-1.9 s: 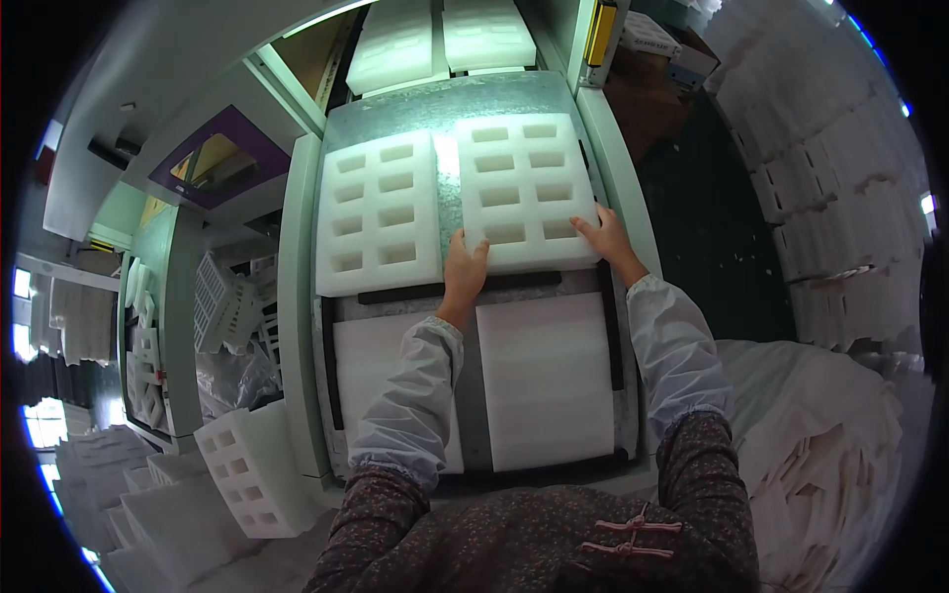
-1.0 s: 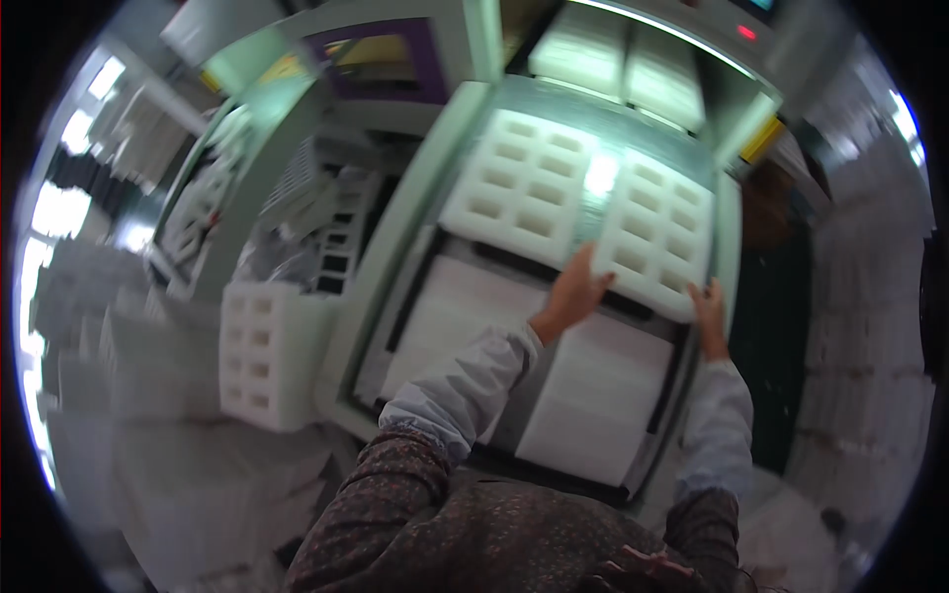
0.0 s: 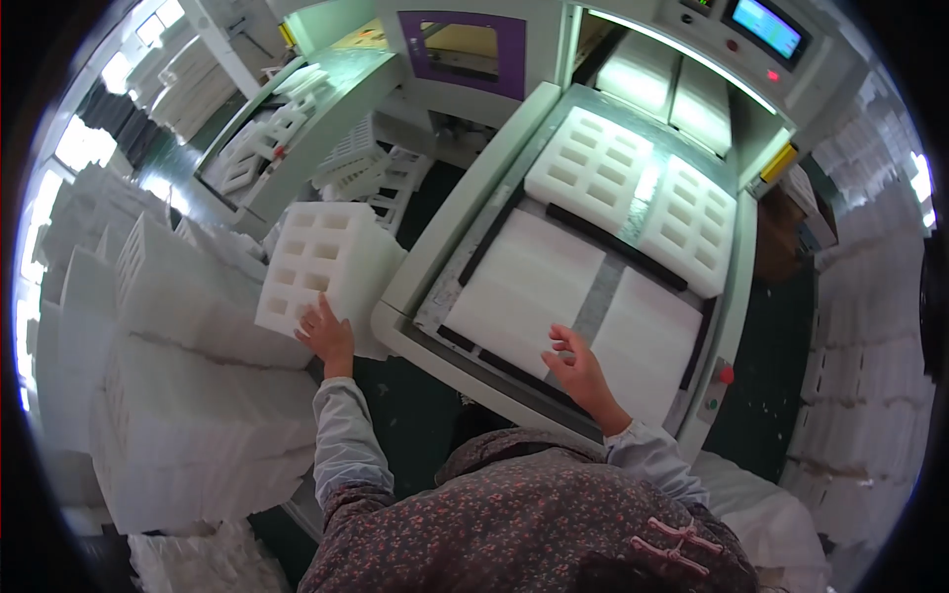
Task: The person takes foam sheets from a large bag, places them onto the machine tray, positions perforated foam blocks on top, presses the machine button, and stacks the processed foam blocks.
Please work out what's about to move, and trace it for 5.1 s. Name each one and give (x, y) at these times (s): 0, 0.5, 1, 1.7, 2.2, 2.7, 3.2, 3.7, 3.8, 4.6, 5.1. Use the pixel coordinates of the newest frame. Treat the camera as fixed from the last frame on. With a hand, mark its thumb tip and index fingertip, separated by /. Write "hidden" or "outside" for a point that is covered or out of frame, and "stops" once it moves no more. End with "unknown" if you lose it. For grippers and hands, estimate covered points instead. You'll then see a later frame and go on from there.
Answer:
white perforated foam block: (310, 268) (397, 217) (671, 325) (651, 347) stops
white perforated foam block: hidden (319, 287) (319, 287) (319, 287) (319, 287) (308, 266) (501, 193) (526, 265) (527, 272) (524, 276) (519, 271)
left hand: (340, 323)/(320, 295) (424, 316)/(409, 280) (607, 344)/(601, 310) (601, 365)/(593, 347) (471, 301)/(464, 283) (351, 301)/(337, 288) (463, 297)/(460, 265) (464, 267)/(477, 270) (468, 272)/(478, 272) (465, 296)/(466, 281) (463, 292)/(461, 267)
right hand: (549, 358)/(556, 331) (547, 354)/(555, 325) (698, 379)/(694, 367) (677, 392)/(676, 389) (683, 390)/(686, 384) (539, 330)/(555, 304) (537, 301)/(539, 282) (563, 339)/(566, 337) (560, 344)/(567, 343) (548, 345)/(559, 345) (569, 326)/(571, 329)

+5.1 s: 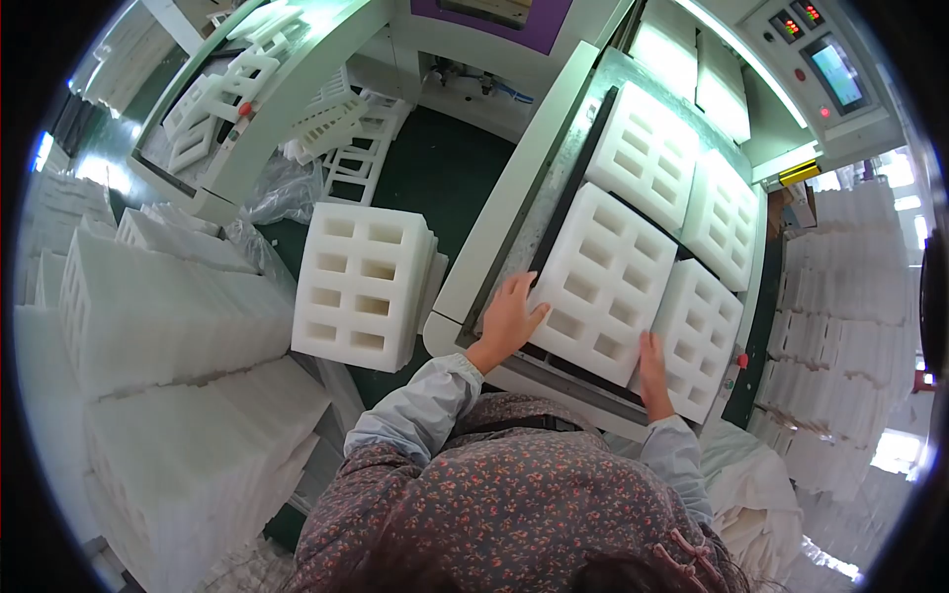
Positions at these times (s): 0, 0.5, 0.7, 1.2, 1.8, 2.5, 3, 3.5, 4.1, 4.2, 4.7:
white perforated foam block: (605, 282) (609, 281) (610, 283) (638, 299) (653, 307) (617, 289) (610, 284) (607, 282) (601, 283) (602, 292) (602, 292)
left hand: (548, 306)/(541, 275) (587, 313)/(594, 277) (586, 314)/(593, 277) (583, 308)/(586, 275) (582, 283)/(561, 254) (547, 296)/(530, 291) (538, 294)/(525, 291) (541, 294)/(532, 296) (544, 296)/(524, 289) (558, 296)/(546, 273) (682, 321)/(670, 299)
right hand: (645, 334)/(637, 331) (651, 298)/(643, 301) (652, 296)/(643, 297) (666, 342)/(664, 322) (673, 351)/(666, 330) (643, 329)/(639, 312) (632, 326)/(633, 315) (627, 325)/(631, 316) (630, 327)/(632, 312) (641, 334)/(649, 315) (713, 403)/(723, 392)

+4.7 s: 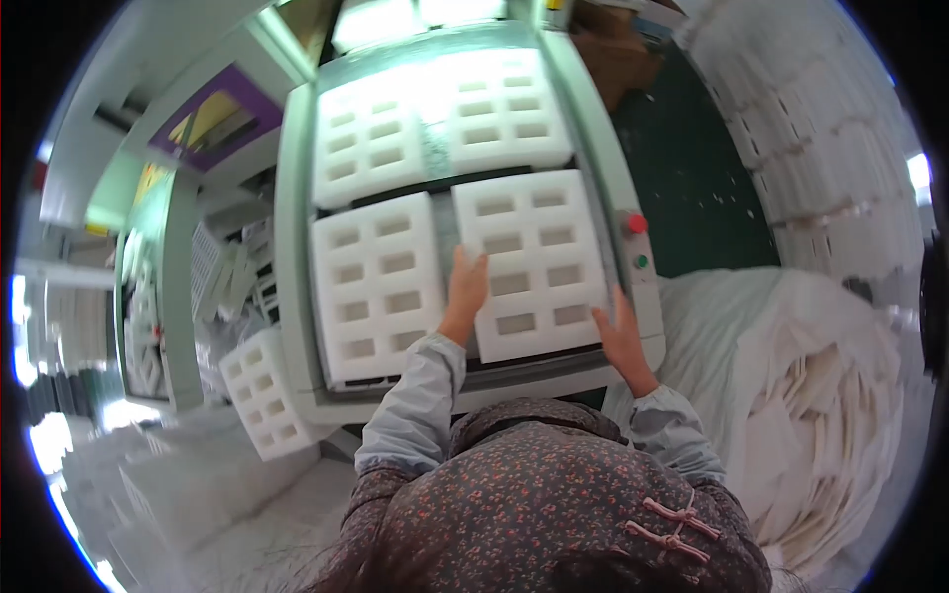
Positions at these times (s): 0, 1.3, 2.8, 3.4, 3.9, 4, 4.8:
white perforated foam block: (504, 108) (504, 108) (504, 108) (502, 104) (504, 105) (504, 106) (558, 93)
left hand: (480, 258)/(461, 245) (407, 279)/(388, 253) (359, 162)/(338, 140) (455, 79)/(446, 88) (456, 82)/(447, 95) (457, 82)/(443, 93) (469, 175)/(450, 141)
right hand: (598, 313)/(614, 287) (506, 245)/(502, 213) (416, 133)/(426, 114) (508, 145)/(508, 125) (509, 147)/(508, 129) (510, 146)/(508, 128) (658, 284)/(657, 260)

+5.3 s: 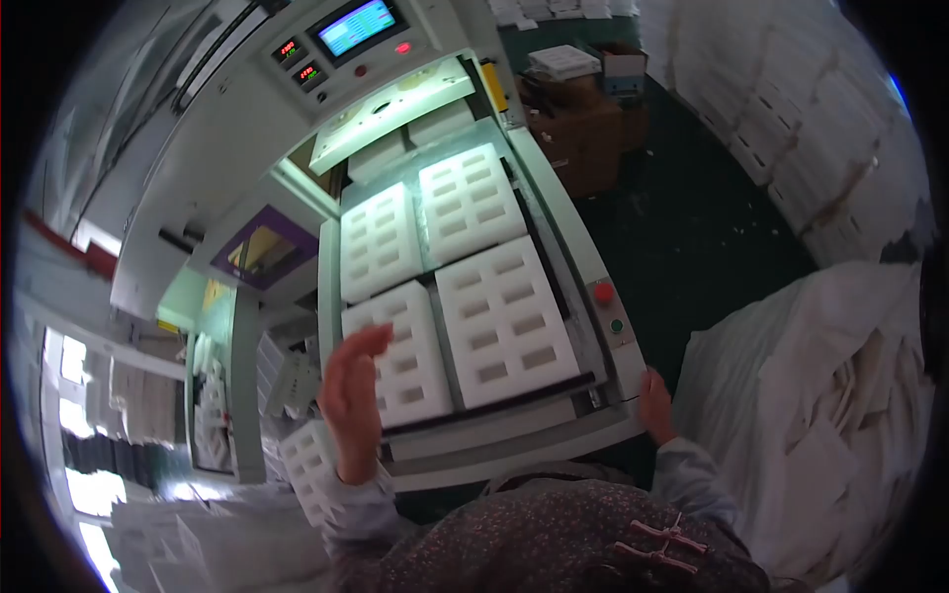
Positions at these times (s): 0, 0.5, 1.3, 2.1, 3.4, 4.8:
plain white foam sheet: hidden hidden hidden hidden (824, 554) (867, 383)
left hand: (377, 365)/(374, 331) outside outside unknown
right hand: (645, 377)/(647, 365) (643, 401)/(644, 390) (656, 438)/(660, 426) outside (773, 524)/(788, 515) unknown

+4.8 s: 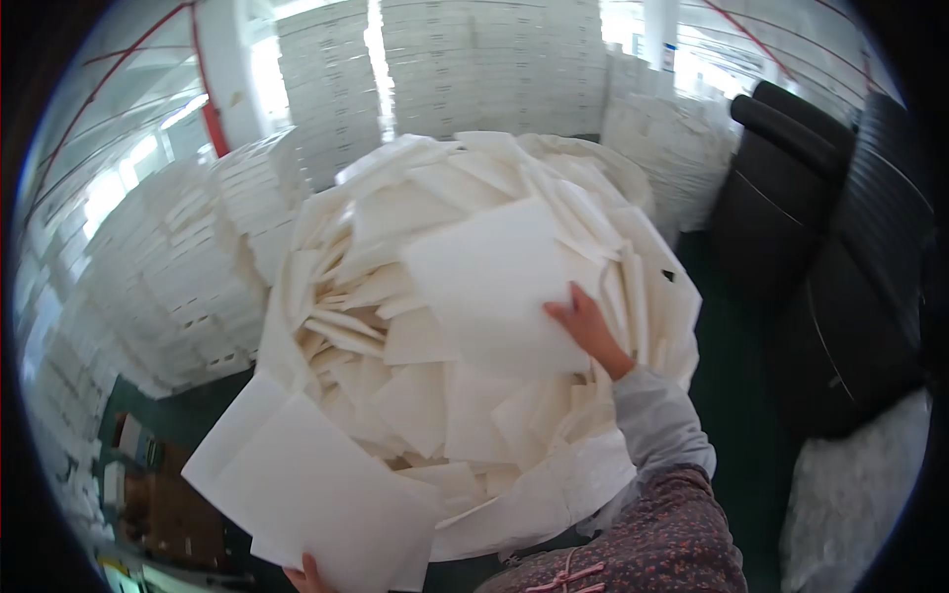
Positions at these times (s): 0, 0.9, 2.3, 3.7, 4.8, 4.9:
plain white foam sheet: (237, 430) outside hidden hidden hidden hidden
plain white foam sheet: (498, 289) outside hidden hidden hidden hidden
bunch of white foam sheets: (326, 497) outside hidden hidden hidden hidden
left hand: (304, 549)/(288, 539) outside unknown
right hand: (547, 317)/(556, 307) outside unknown

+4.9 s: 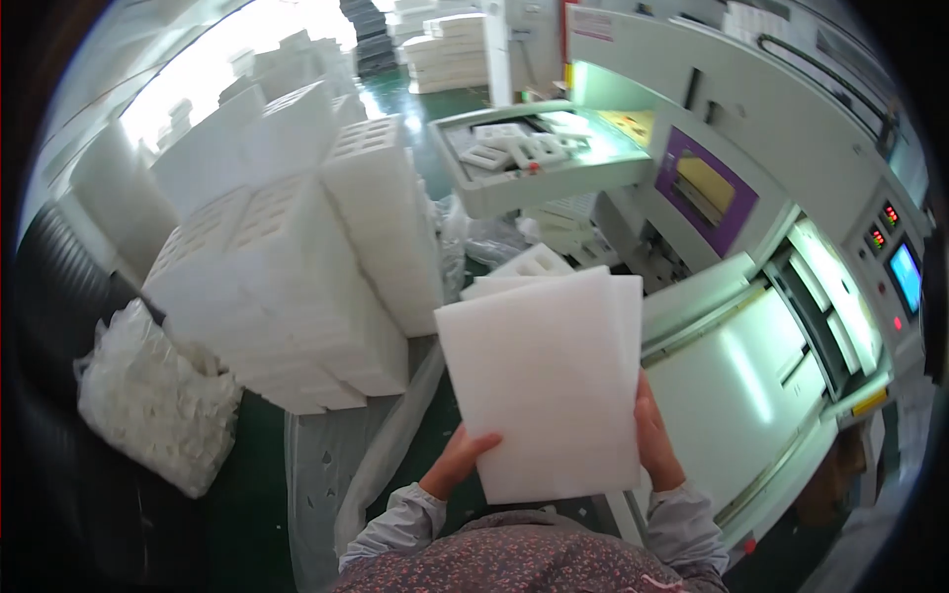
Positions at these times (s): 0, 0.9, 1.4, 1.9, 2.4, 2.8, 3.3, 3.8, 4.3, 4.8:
plain white foam sheet: (620, 371) (717, 371) (772, 350) (739, 362) (759, 350) (770, 343) (744, 338) (764, 332) stops
plain white foam sheet: (540, 385) (657, 378) (690, 371) (690, 280) (761, 315) (664, 268) (662, 284) (701, 309) (755, 339) (769, 342)
bunch of white foam sheets: (550, 385) (665, 381) (702, 373) (695, 281) (768, 315) (669, 268) (667, 283) (697, 303) (676, 287) (725, 297)
left hand: (495, 438)/(498, 418) (592, 396)/(596, 387) (644, 375)/(645, 379) (671, 304)/(689, 316) (714, 333)/(716, 331) (633, 293)/(638, 294) (636, 304)/(628, 299) (662, 325)/(652, 318) (643, 324)/(636, 313) (692, 369)/(680, 347)
right hand: (634, 398)/(628, 360) (695, 427)/(712, 395) (754, 400)/(772, 385) (761, 398)/(763, 392) (748, 398)/(749, 393) (783, 364)/(785, 369) (751, 360)/(769, 365) (737, 342)/(739, 340) (777, 382)/(775, 382) (738, 412)/(725, 389)

